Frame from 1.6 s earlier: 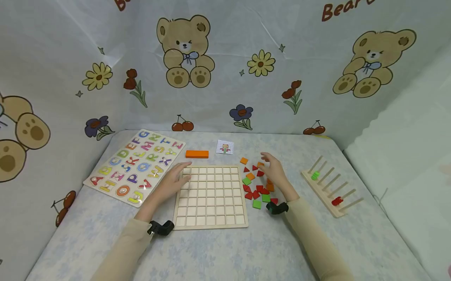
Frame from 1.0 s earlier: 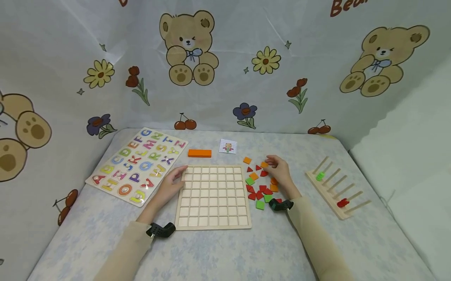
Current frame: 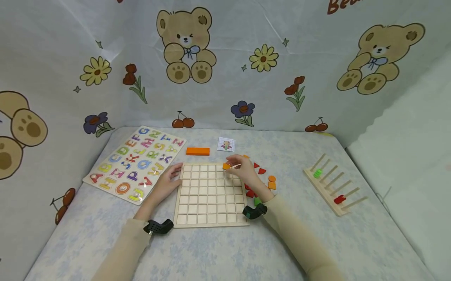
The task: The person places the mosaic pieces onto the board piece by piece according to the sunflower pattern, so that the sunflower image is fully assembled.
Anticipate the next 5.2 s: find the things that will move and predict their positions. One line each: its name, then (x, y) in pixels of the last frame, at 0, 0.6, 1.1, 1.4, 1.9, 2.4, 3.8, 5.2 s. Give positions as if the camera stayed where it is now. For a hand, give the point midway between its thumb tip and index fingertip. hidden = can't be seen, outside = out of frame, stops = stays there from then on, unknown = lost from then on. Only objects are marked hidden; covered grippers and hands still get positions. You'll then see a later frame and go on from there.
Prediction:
orange square tile: (226, 166) (212, 175) stops
red triangle tile: (256, 165) (256, 165) (256, 165) (256, 165) (256, 165) (256, 165) (221, 173) (220, 176)
right hand: (230, 165) (214, 173) (214, 172) (221, 165) (256, 159) (257, 164) (222, 172) (248, 164)

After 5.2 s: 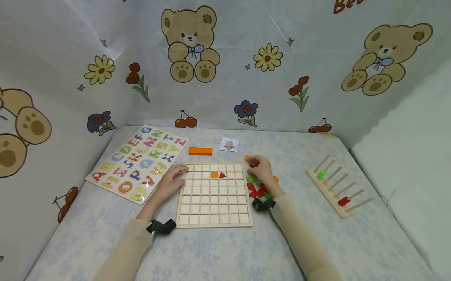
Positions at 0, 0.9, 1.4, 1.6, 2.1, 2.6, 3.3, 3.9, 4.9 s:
red triangle tile: (252, 165) (251, 167) (251, 169) (251, 170) (253, 168) (252, 165) (210, 173) stops
right hand: (251, 164) (253, 167) (254, 168) (253, 169) (250, 167) (250, 166) (209, 174) stops

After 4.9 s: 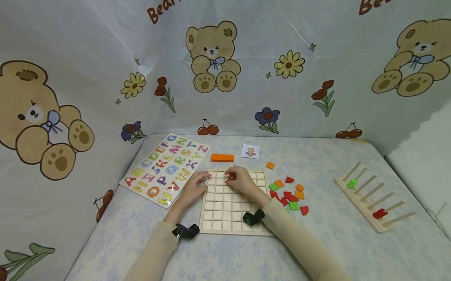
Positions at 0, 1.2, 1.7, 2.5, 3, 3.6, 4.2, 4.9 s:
orange square tile: (279, 183) (279, 183) (279, 184) (235, 185) (228, 189) stops
orange round tile: (300, 187) (300, 187) (300, 187) (300, 187) (300, 187) (300, 187) (300, 187) (268, 181)
right hand: (227, 179) (273, 176) (282, 181) (237, 184) (228, 188) (254, 181) (301, 185) (269, 180)

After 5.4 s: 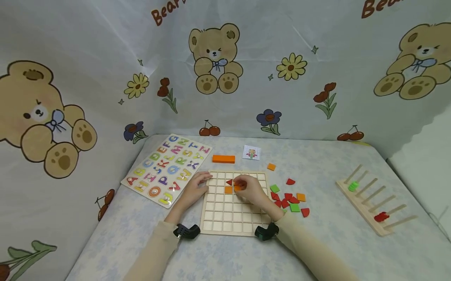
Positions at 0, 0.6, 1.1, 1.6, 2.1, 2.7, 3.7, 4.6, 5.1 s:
orange square tile: (271, 166) (271, 166) (272, 167) (271, 168) (266, 173) (245, 191) stops
orange square tile: (301, 197) (301, 197) (301, 197) (301, 197) (301, 197) (301, 197) hidden (295, 193) (245, 195)
right hand: (236, 187) (240, 186) (274, 166) (275, 167) (269, 172) (249, 191) (287, 185) (298, 192) (248, 197)

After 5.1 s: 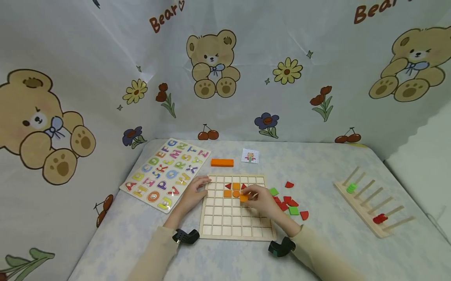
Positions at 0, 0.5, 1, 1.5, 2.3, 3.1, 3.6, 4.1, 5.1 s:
orange square tile: (244, 198) (237, 203) stops
red triangle tile: (272, 198) (272, 198) (272, 198) (272, 198) (272, 198) (273, 197) (264, 196) (247, 202) (245, 202)
right hand: (246, 200) (239, 205) (238, 204) (251, 190) (276, 197) (274, 196) (263, 196) (245, 203) (277, 199)

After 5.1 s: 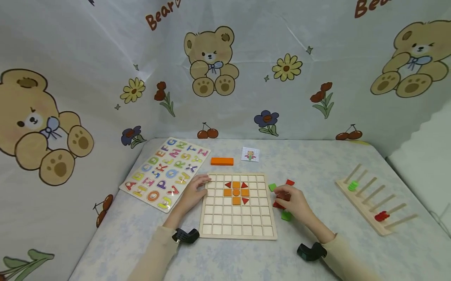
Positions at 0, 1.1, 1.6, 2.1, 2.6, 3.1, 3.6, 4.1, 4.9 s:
red triangle tile: (278, 197) (278, 196) (272, 192) (229, 200) stops
green square tile: (273, 187) (273, 187) (273, 187) (273, 187) (273, 187) (273, 187) (273, 187) (273, 187) (237, 208)
right hand: (277, 197) (280, 195) (273, 193) (230, 199) (229, 201) (229, 200) (265, 184) (275, 186) (238, 210)

